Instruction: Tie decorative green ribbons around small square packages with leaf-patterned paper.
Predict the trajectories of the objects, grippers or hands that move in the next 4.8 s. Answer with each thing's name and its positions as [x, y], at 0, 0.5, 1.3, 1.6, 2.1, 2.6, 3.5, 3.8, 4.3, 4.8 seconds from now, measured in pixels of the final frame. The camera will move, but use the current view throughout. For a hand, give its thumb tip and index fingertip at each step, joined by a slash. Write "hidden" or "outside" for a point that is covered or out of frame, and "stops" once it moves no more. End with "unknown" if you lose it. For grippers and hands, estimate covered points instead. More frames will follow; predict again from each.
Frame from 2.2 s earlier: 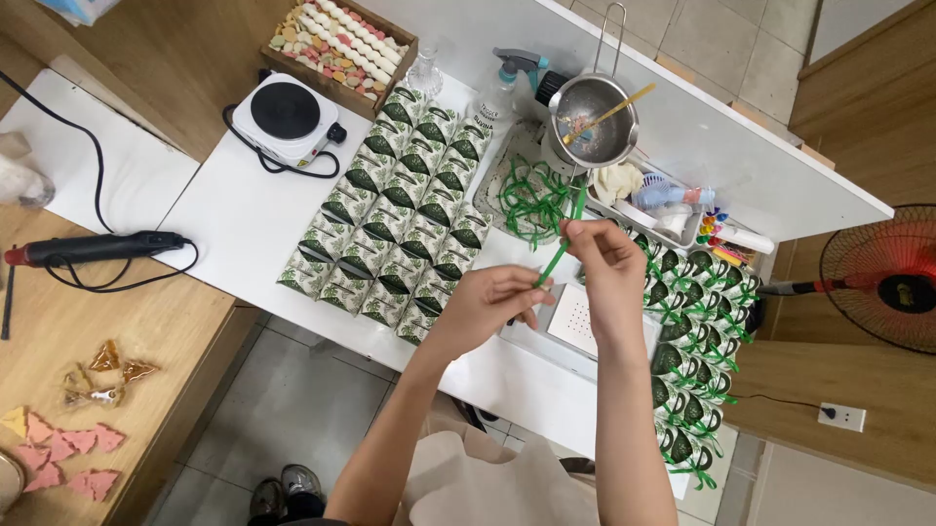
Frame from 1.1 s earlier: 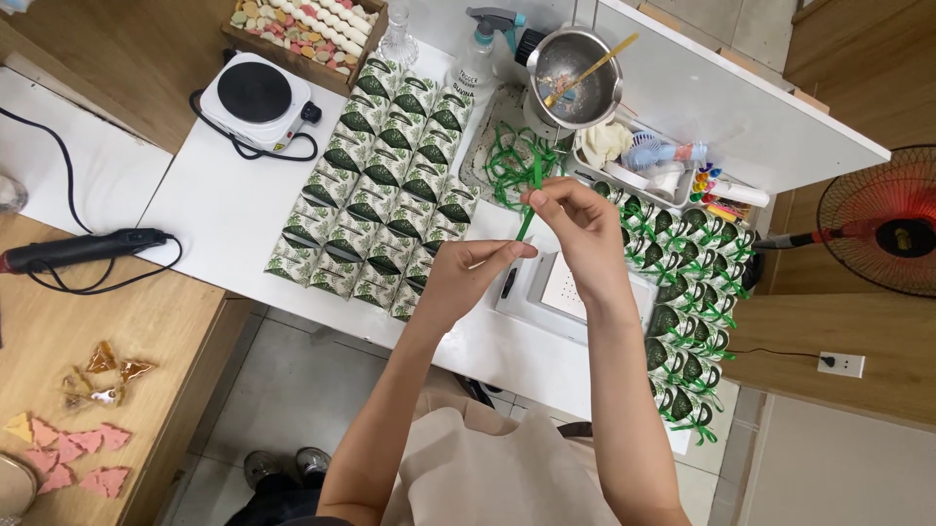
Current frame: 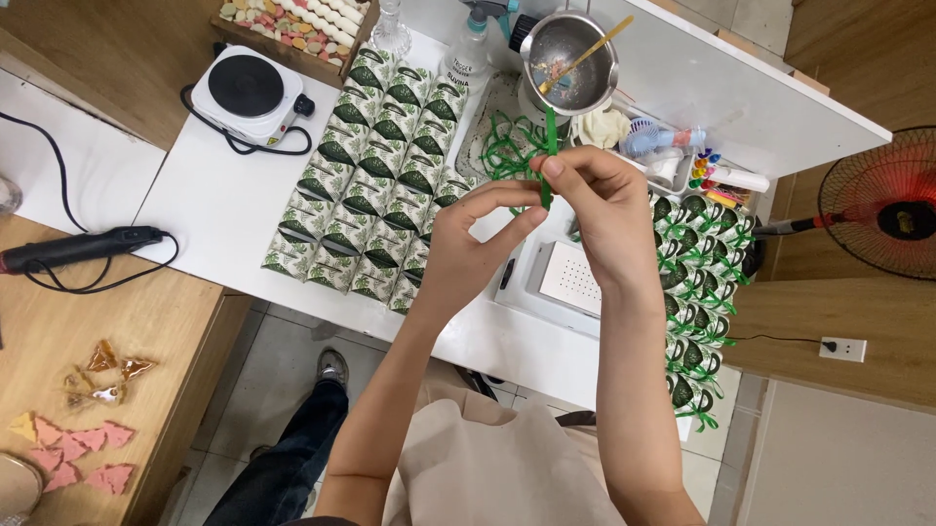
green ribbon strip: [547, 183] [531, 194] [545, 203] [573, 207] [553, 199] [523, 200] [511, 220] [509, 224] [508, 233] [507, 235]
left hand: [539, 219]/[541, 200] [521, 229]/[517, 223] [522, 255]/[517, 256] [538, 278]/[524, 281] [541, 248]/[537, 200] [520, 224]/[520, 221] [505, 247]/[508, 241] [504, 254]/[504, 244] [504, 262]/[503, 253] [506, 268]/[497, 263]
right hand: [551, 165]/[544, 165] [538, 168]/[532, 171] [566, 155]/[559, 159] [600, 157]/[594, 156] [563, 181]/[556, 182] [530, 201]/[522, 190] [512, 225]/[511, 224] stops

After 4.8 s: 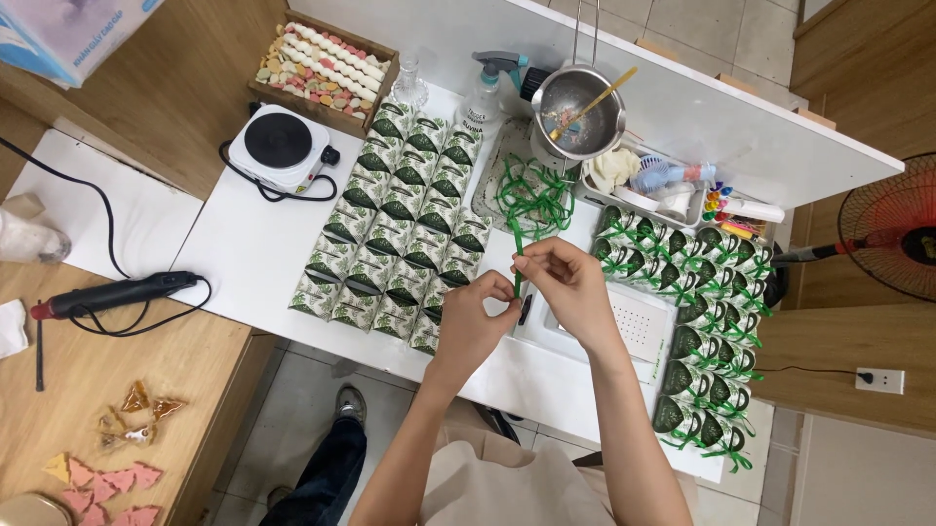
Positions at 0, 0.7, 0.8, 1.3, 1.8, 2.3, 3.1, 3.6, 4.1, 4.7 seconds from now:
green ribbon strip: [518, 270] [517, 277] [520, 276] [549, 275] [578, 266] [590, 280] [583, 282] [584, 284] [657, 341] [644, 358]
leaf-patterned square package: [471, 231] [471, 231] [471, 231] [471, 231] [471, 231] [479, 221] [493, 216] [552, 255] [616, 315] [554, 331]
left hand: [518, 303]/[509, 297] [514, 312]/[510, 306] [515, 311]/[512, 308] [526, 324]/[522, 324] [523, 339]/[520, 334] [474, 247]/[473, 235] [484, 212]/[483, 210] [541, 250]/[539, 246] [606, 314]/[611, 311] [590, 355]/[581, 262]
right hand: [521, 264]/[521, 261] [522, 262]/[521, 263] [524, 262]/[523, 260] [562, 242]/[562, 239] [614, 215]/[611, 215] [596, 266]/[598, 268] [595, 271]/[595, 276] [596, 274]/[596, 278] [694, 305]/[681, 306] [680, 349]/[669, 349]

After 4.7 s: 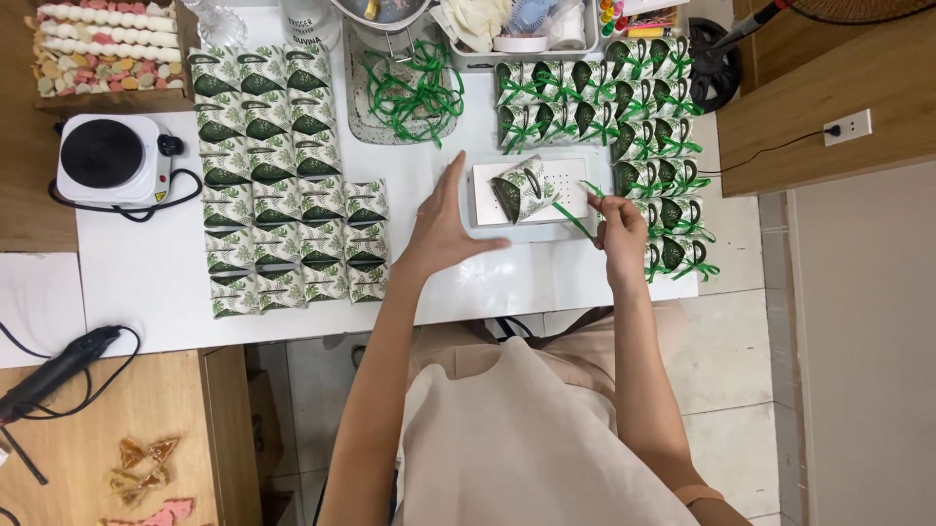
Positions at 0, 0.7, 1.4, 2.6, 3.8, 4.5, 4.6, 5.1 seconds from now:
green ribbon strip: [576, 222] [572, 224] [524, 264] [559, 223] [520, 221] [551, 237] [551, 237] [543, 236]
flat white box with dotted top: [538, 194] [536, 194] [483, 235] [462, 239] stops
left hand: [505, 245]/[458, 151] [494, 234]/[489, 162] [441, 280]/[433, 207] [415, 277]/[371, 236] [483, 210]/[486, 197] [382, 110]/[383, 111] [386, 104]/[385, 105] [403, 86]/[404, 86]
right hand: [609, 199]/[599, 203] [607, 199]/[598, 205] [547, 237]/[539, 242] [513, 189]/[529, 180] [498, 222]/[498, 213] [547, 225]/[545, 215] [551, 226]/[548, 214] [541, 223]/[539, 214]

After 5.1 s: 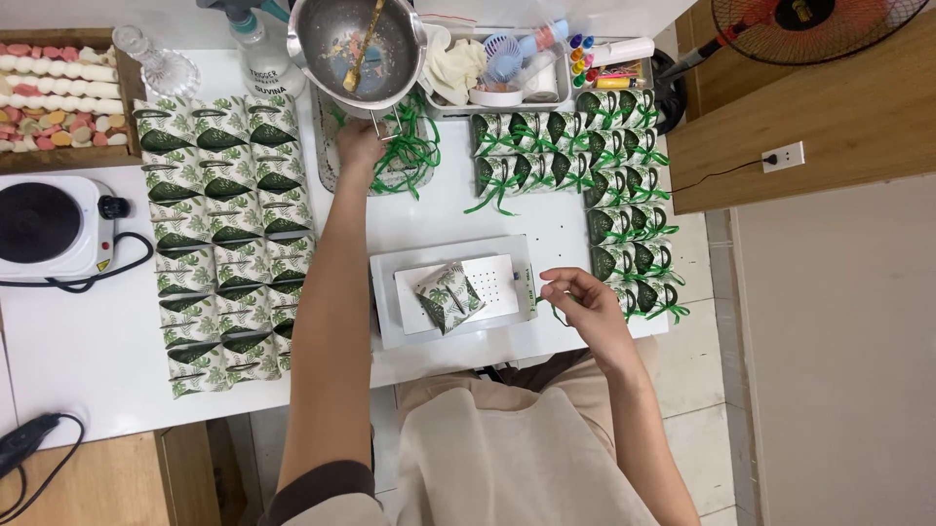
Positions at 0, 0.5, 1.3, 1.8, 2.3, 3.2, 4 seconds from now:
green ribbon strip: [548, 304] [534, 294] [497, 362] [505, 306] [493, 318] [485, 327] [498, 338]
leaf-patterned square package: [449, 297] [449, 297] [449, 297] [461, 312] [464, 313] [475, 315] [475, 315]
left hand: [383, 126]/[383, 124] [384, 286]/[376, 276] [484, 373]/[481, 368] [477, 353]/[443, 308] [474, 338]/[460, 311] [466, 400]/[461, 413] [508, 356]/[509, 343]
right hand: [547, 292]/[543, 280] [539, 274]/[518, 274] [494, 362]/[478, 343] [499, 312]/[496, 301] [489, 321]/[484, 310] [527, 327]/[524, 319] [524, 360]/[524, 335]

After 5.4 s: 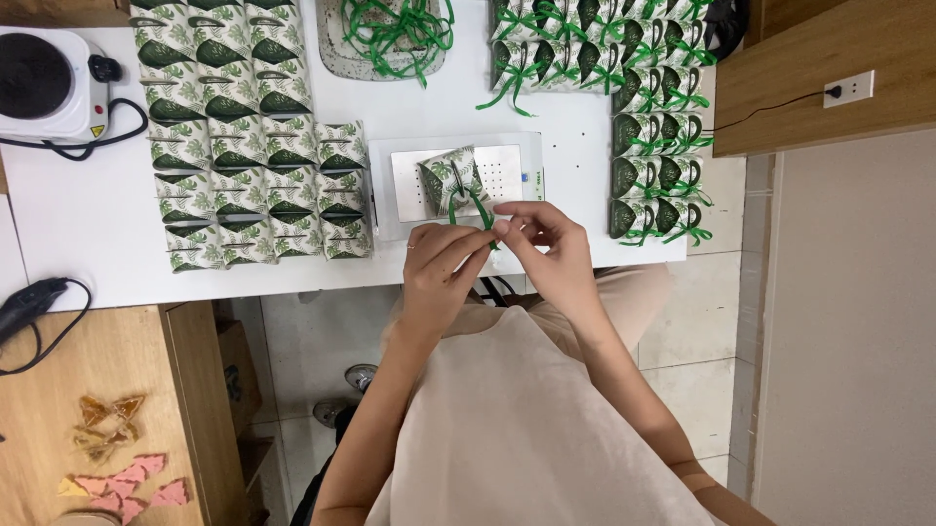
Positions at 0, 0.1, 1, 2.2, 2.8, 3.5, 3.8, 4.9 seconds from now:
green ribbon strip: [475, 212] [476, 212] [471, 210] [471, 205] [473, 196] [467, 200] [466, 198] [450, 205]
left hand: [489, 244]/[489, 235] [488, 247]/[487, 237] [476, 245]/[473, 240] [427, 234]/[421, 225] [406, 217]/[401, 217] [392, 219]/[386, 221] [413, 224]/[382, 200] [451, 218]/[418, 197]
right hand: [501, 227]/[496, 212] [497, 227]/[493, 218] [497, 222]/[494, 194] [527, 189]/[522, 200] [550, 176]/[545, 187] [553, 176]/[551, 191] [545, 179]/[547, 165] [466, 207]/[481, 187]

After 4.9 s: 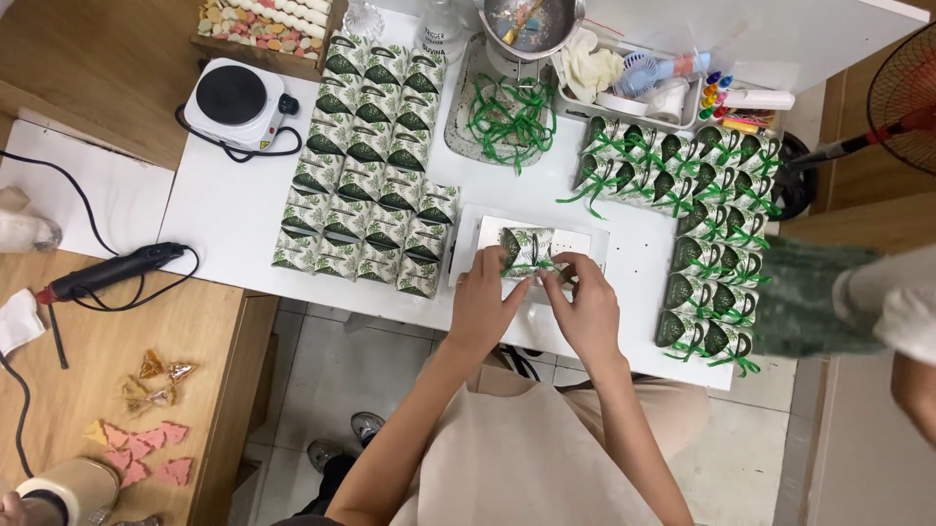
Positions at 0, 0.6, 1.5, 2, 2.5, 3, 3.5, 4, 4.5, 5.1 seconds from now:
left hand: [528, 280]/[504, 257] [494, 271]/[517, 281] [519, 283]/[523, 278] [517, 273]/[515, 267] [516, 272]/[513, 269] [522, 274]/[520, 273] [509, 269]/[509, 266] [500, 269]/[501, 268] [507, 273]/[505, 270] [528, 282]/[525, 282]
right hand: [544, 272]/[559, 259] [561, 272]/[540, 293] [549, 284]/[543, 275] [552, 274]/[548, 279] [552, 272]/[553, 269] [546, 276]/[552, 275] [554, 280]/[558, 275] [560, 267]/[564, 267] [563, 266]/[568, 264] [554, 295]/[550, 275]

